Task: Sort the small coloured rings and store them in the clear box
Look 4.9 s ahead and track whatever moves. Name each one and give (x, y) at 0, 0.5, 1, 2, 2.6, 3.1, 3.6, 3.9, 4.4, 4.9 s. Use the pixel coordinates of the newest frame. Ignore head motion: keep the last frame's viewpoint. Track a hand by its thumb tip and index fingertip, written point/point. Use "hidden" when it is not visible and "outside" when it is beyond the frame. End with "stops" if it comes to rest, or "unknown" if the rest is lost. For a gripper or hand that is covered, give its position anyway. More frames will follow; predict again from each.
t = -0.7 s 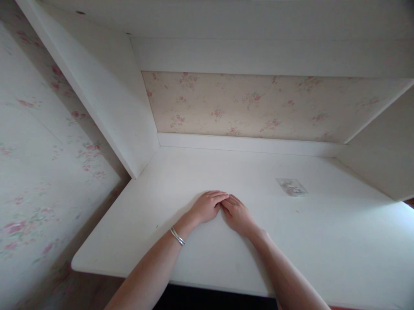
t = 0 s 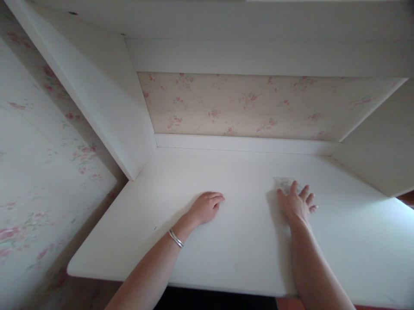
clear plastic box: (286, 184) (266, 187) (221, 198) (221, 198) (222, 200) (218, 201) (220, 199) (220, 195) (222, 200) (233, 185)
bunch of small coloured rings: (276, 186) (268, 186) (222, 197) (222, 197) (222, 199) (222, 198) (221, 196) (217, 189) (218, 196) (213, 190)
left hand: (219, 203)/(227, 200) (219, 203)/(226, 197) (227, 210)/(221, 184) (228, 209)/(228, 195) (229, 210)/(229, 197) (227, 209)/(227, 197) (225, 204)/(225, 191) (219, 194)/(219, 182) (222, 204)/(220, 185) (219, 195)/(218, 181)
right hand: (279, 188)/(293, 182) (263, 188)/(274, 183) (227, 202)/(226, 190) (227, 201)/(223, 190) (229, 200)/(221, 192) (228, 200)/(221, 193) (230, 200)/(225, 189) (228, 205)/(223, 193) (229, 209)/(223, 195) (239, 195)/(232, 185)

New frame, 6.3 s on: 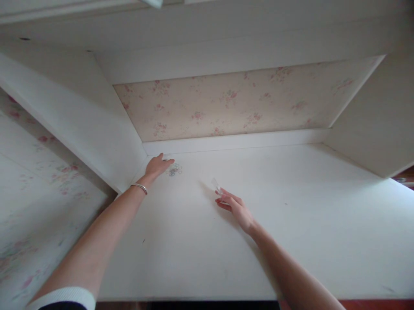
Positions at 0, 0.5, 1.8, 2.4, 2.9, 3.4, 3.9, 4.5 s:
clear plastic box: (217, 188) (219, 186) (202, 200) (209, 208) (208, 207) (208, 206) (210, 205) (209, 202)
right hand: (224, 195)/(217, 189) (225, 193)/(219, 187) (209, 208)/(207, 196) (218, 196)/(214, 195) (217, 198)/(213, 192) (218, 198)/(214, 194) (219, 199)/(218, 193) (210, 213)/(212, 190)

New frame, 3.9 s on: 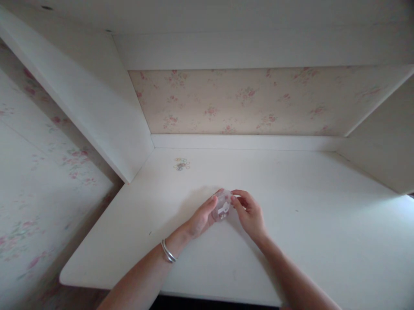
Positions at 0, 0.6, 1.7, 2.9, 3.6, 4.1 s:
clear plastic box: (223, 204) (224, 201) (221, 202) (227, 194) (228, 201) (222, 207)
left hand: (216, 197)/(225, 189) (218, 202)/(218, 186) (220, 207)/(219, 187) (223, 201)/(227, 206) (225, 203)/(226, 206) (219, 197)/(220, 206)
right hand: (232, 199)/(230, 193) (223, 213)/(226, 190) (221, 216)/(224, 191) (235, 195)/(234, 184) (238, 193)/(232, 193) (232, 200)/(228, 197)

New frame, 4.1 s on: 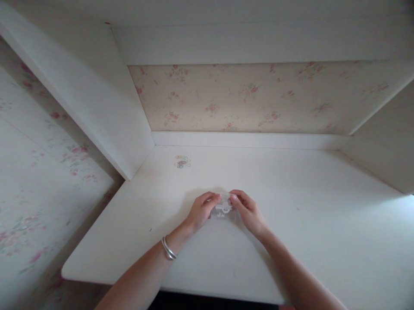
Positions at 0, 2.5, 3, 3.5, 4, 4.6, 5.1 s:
clear plastic box: (223, 205) (300, 184) stops
right hand: (233, 197)/(229, 195) (307, 184)/(314, 189) (305, 190)/(316, 189) unknown

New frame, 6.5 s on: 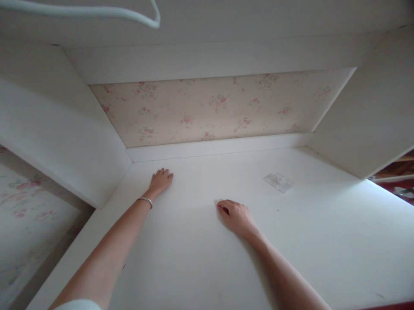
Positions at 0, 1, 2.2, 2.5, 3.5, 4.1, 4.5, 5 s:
small brownish ring: hidden hidden hidden (206, 205) (198, 223) (197, 226) stops
left hand: (173, 175)/(169, 171) (189, 212)/(192, 213) (189, 222)/(192, 224) (189, 221)/(193, 224) (188, 219)/(193, 220) (191, 217)/(195, 215) (196, 217)/(198, 214) (194, 217)/(196, 218)
right hand: (221, 207)/(218, 209) (221, 208)/(217, 209) (217, 198)/(213, 197) (216, 209)/(213, 209) (198, 223)/(195, 226) (212, 210)/(208, 210) stops

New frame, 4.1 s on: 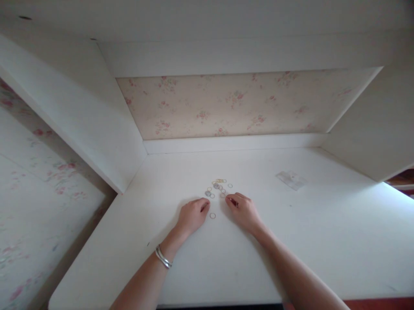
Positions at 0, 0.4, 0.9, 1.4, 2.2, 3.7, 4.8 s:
small brownish ring: (212, 195) (212, 200) hidden hidden hidden hidden (211, 215)
small brownish ring: (223, 191) (223, 191) (223, 191) (223, 191) (223, 191) (211, 215) (210, 215)
left hand: (208, 205)/(211, 204) (213, 205)/(214, 203) (211, 206)/(211, 207) (213, 213)/(215, 216) (213, 217)/(216, 219) (206, 207)/(206, 204) (207, 207)/(207, 205)
right hand: (228, 200)/(224, 200) (228, 202)/(223, 200) (227, 202)/(224, 201) (227, 202)/(224, 201) (227, 202)/(225, 203) (215, 216)/(213, 220) (225, 199)/(223, 195)

